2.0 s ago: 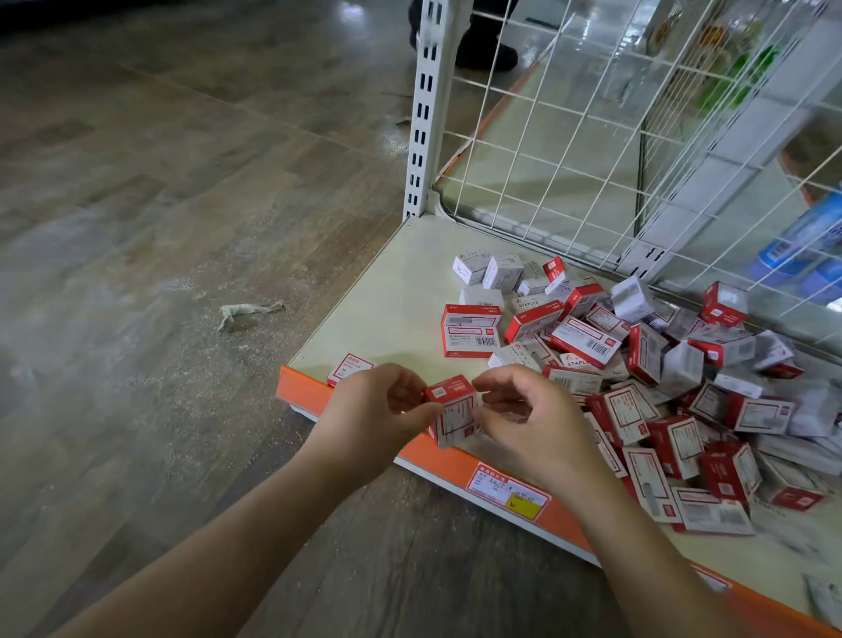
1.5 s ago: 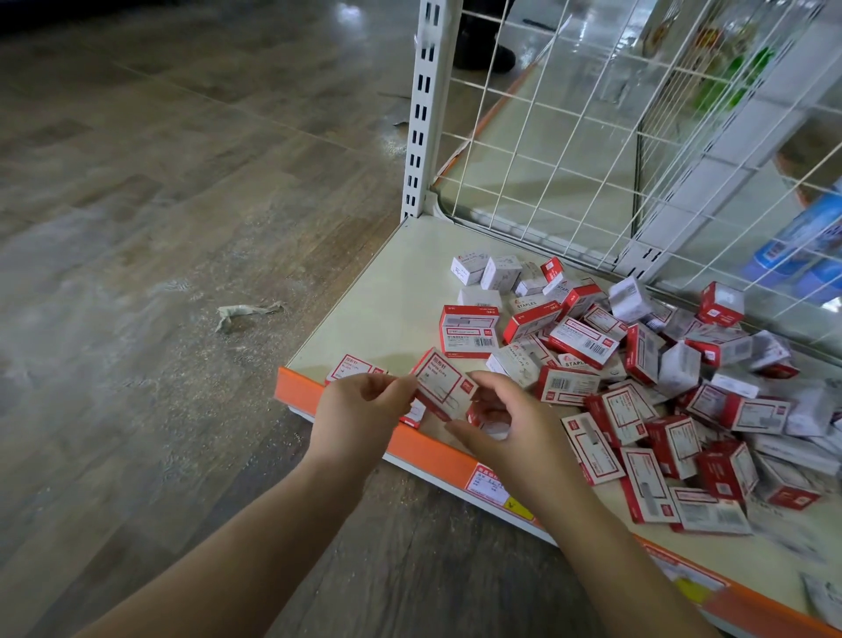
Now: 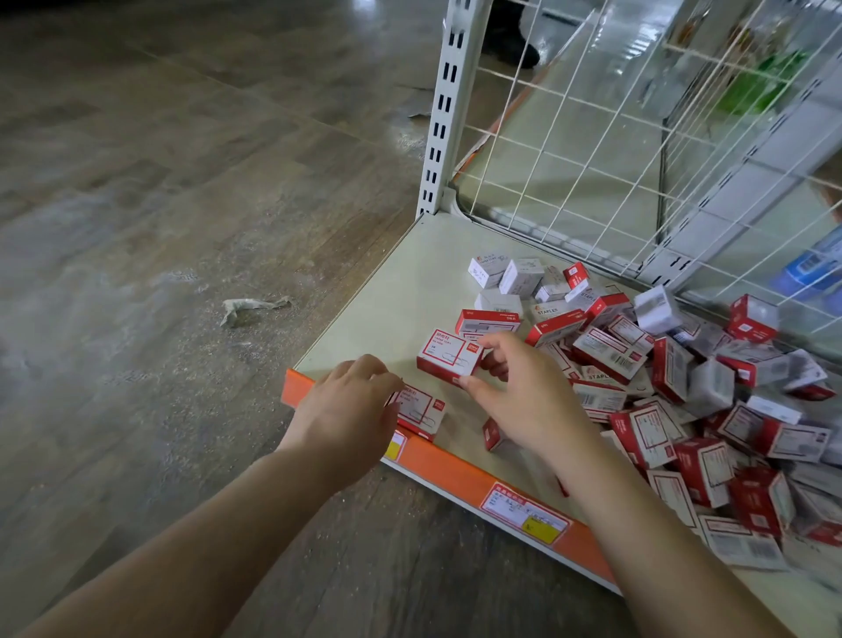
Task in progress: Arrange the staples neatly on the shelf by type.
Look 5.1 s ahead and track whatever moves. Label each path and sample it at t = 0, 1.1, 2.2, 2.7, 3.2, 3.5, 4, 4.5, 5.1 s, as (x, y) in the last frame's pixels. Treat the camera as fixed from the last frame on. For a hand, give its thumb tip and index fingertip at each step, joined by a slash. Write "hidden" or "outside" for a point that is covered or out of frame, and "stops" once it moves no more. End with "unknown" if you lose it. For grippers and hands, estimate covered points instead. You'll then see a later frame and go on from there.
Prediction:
small red and white staple box: (450, 355) (391, 355) stops
small red and white staple box: (597, 401) (597, 401) (597, 401) (515, 427) (518, 426) (514, 426) (511, 416) (507, 417) (481, 388)
left hand: (405, 387)/(415, 361) (399, 390)/(414, 376) (465, 421)/(463, 403) (464, 431)/(463, 415) (499, 421)/(485, 384) (495, 409)/(489, 389) (471, 398)/(471, 374) (469, 405)/(477, 373) (411, 378)/(417, 337)
right hand: (456, 371)/(469, 335) (406, 351)/(399, 338) (541, 398)/(515, 375) (540, 425)/(529, 384) (547, 407)/(533, 400) (548, 403)/(533, 388) (516, 448)/(528, 389) (513, 444)/(527, 391) (487, 397)/(491, 365)

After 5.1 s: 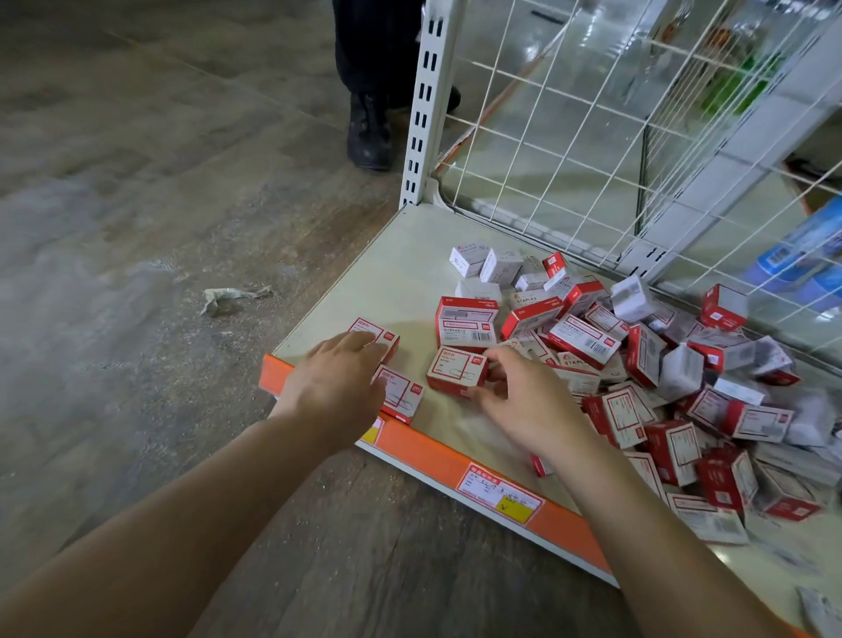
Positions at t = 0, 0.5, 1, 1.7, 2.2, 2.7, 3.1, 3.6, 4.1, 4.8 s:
small red and white staple box: (457, 371) (441, 368) (416, 357) stops
long flat red and white staple box: (467, 310) (467, 310) (467, 310) (467, 310) (467, 310) (464, 311) (467, 318) (474, 373) (474, 410) (501, 363)
left hand: (389, 361)/(395, 322) (392, 366)/(390, 328) (395, 362)/(404, 308) (398, 361)/(414, 330) (412, 338)/(423, 322) (423, 338)/(430, 319) (422, 345)/(427, 307) (436, 356)/(445, 342) (442, 370)/(453, 372) (450, 375)/(450, 358)
right hand: (464, 381)/(468, 350) (451, 370)/(446, 343) (424, 361)/(428, 335) (446, 349)/(444, 326) (486, 303)/(484, 277) (482, 300)/(478, 286) (487, 311)/(480, 291) (495, 369)/(482, 351) (488, 375)/(475, 349) (521, 348)/(521, 318)

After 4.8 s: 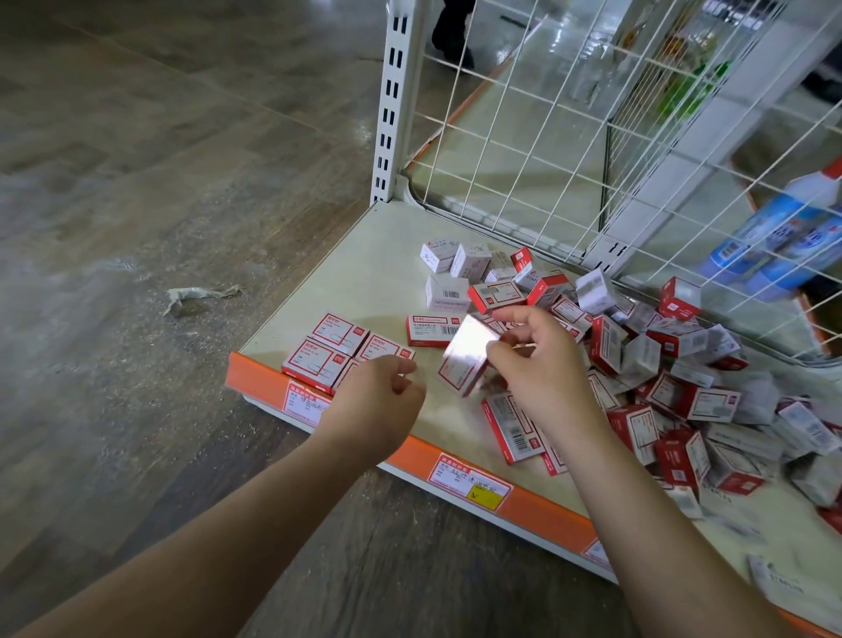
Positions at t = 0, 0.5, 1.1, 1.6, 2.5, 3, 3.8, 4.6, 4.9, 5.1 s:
long flat red and white staple box: (468, 354) (448, 351) (446, 369) (477, 382) (626, 519) (611, 526) (605, 524) (592, 495) stops
left hand: (419, 367)/(420, 351) (415, 365)/(425, 350) (397, 363)/(409, 343) (429, 376)/(437, 353) (603, 478)/(609, 445) (624, 525)/(630, 476) (604, 489)/(604, 445) (603, 488)/(603, 448) (610, 498)/(614, 463) (613, 510)/(623, 471)
right hand: (488, 338)/(487, 309) (474, 359)/(464, 304) (465, 393)/(464, 341) (502, 410)/(496, 358) (667, 556)/(652, 510) (658, 558)/(630, 506) (640, 544)/(625, 489) (631, 513)/(622, 462) (643, 518)/(624, 480) (647, 515)/(624, 479)

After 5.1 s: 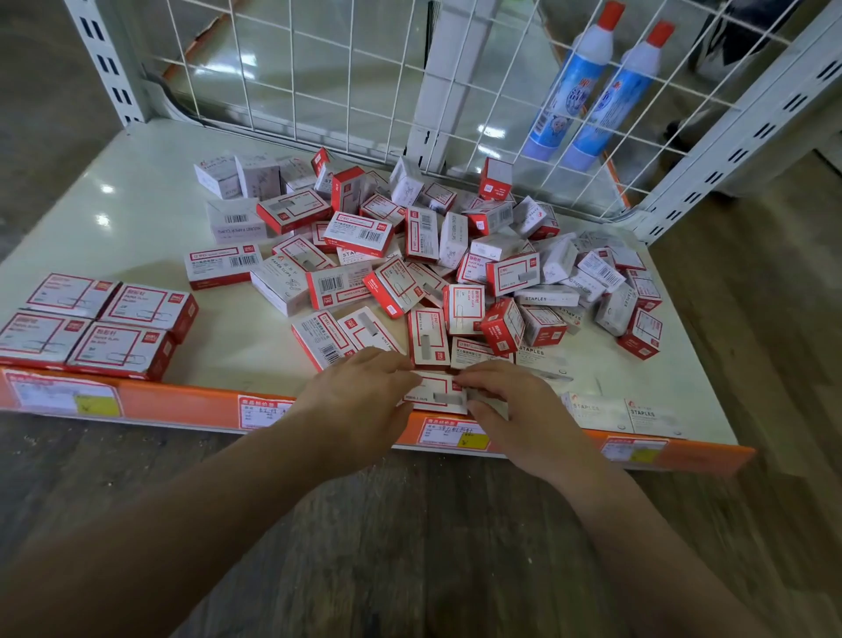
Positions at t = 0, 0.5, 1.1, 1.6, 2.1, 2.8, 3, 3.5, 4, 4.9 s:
small red and white staple box: (501, 326) (501, 326) (501, 326) (500, 326) (447, 343) (381, 332) (381, 324) (375, 332) (372, 342) (297, 317)
left hand: (425, 395)/(438, 356) (425, 394)/(434, 354) (438, 343)/(445, 316) (428, 338)/(434, 313) (406, 330)/(403, 310) (361, 326)/(362, 340) (361, 317)/(363, 334) (352, 308)/(363, 311) (347, 342)/(358, 322) (196, 314)/(198, 288)
right hand: (462, 389)/(445, 363) (466, 383)/(446, 363) (499, 338)/(511, 301) (491, 348)/(496, 317) (438, 370)/(440, 306) (390, 371)/(400, 299) (371, 360)/(393, 300) (378, 357)/(392, 290) (387, 356)/(386, 295) (307, 332)/(312, 291)

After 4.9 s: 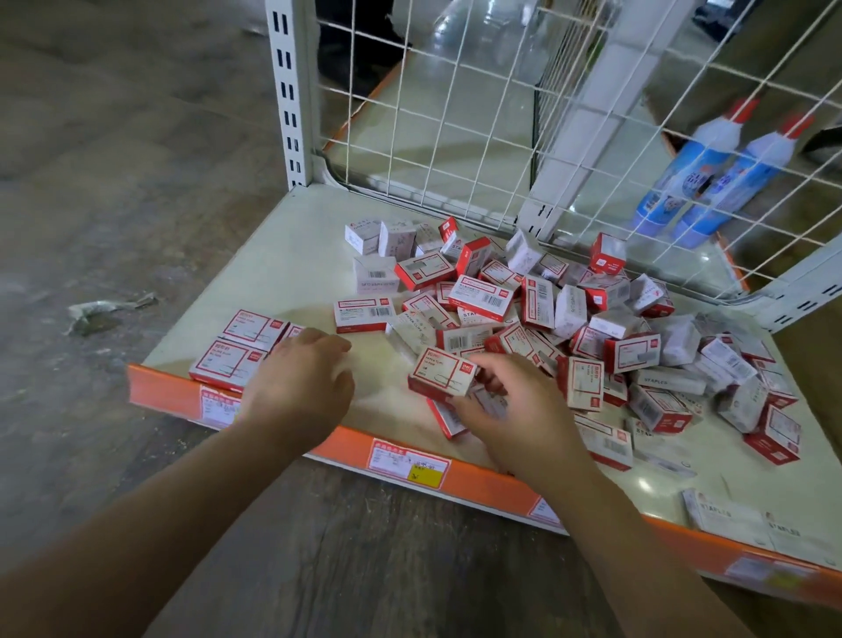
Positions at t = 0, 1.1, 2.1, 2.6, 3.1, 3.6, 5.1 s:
small red and white staple box: (442, 376) (335, 317) (280, 299) stops
left hand: (347, 359)/(347, 335) (267, 322)/(275, 300) (256, 320)/(271, 308) (260, 317)/(266, 314) (255, 324)/(270, 317) (259, 331)/(253, 302) (257, 326)/(249, 303)
right hand: (447, 390)/(451, 352) (342, 330)/(343, 313) (287, 307)/(289, 298) (291, 300)/(286, 284) (289, 300)/(282, 289) (308, 338)/(314, 328) (310, 328)/(314, 305)

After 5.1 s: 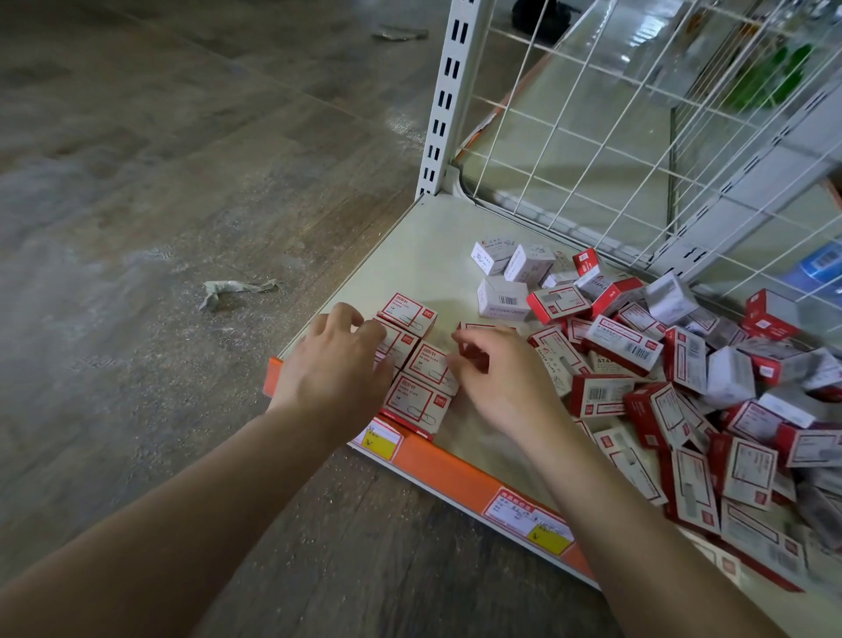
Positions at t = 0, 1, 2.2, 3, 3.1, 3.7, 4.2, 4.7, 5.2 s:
small white paper clip box: hidden (533, 385) (537, 362) (574, 422) (575, 423) (538, 460) (535, 467) (545, 477) (545, 477)
left hand: (397, 340)/(386, 313) (426, 333)/(428, 299) (491, 365)/(491, 339) (535, 409)/(534, 379) (535, 411)/(532, 382) (507, 407)/(512, 376) (515, 431)/(525, 400) (535, 436)/(548, 406) (556, 459)/(568, 429)
right hand: (444, 350)/(445, 324) (512, 326)/(494, 301) (542, 377)/(545, 343) (576, 449)/(593, 389) (579, 449)/(595, 386) (538, 467)/(553, 412) (557, 451)/(545, 419) (588, 462)/(584, 428) (582, 477)/(603, 452)

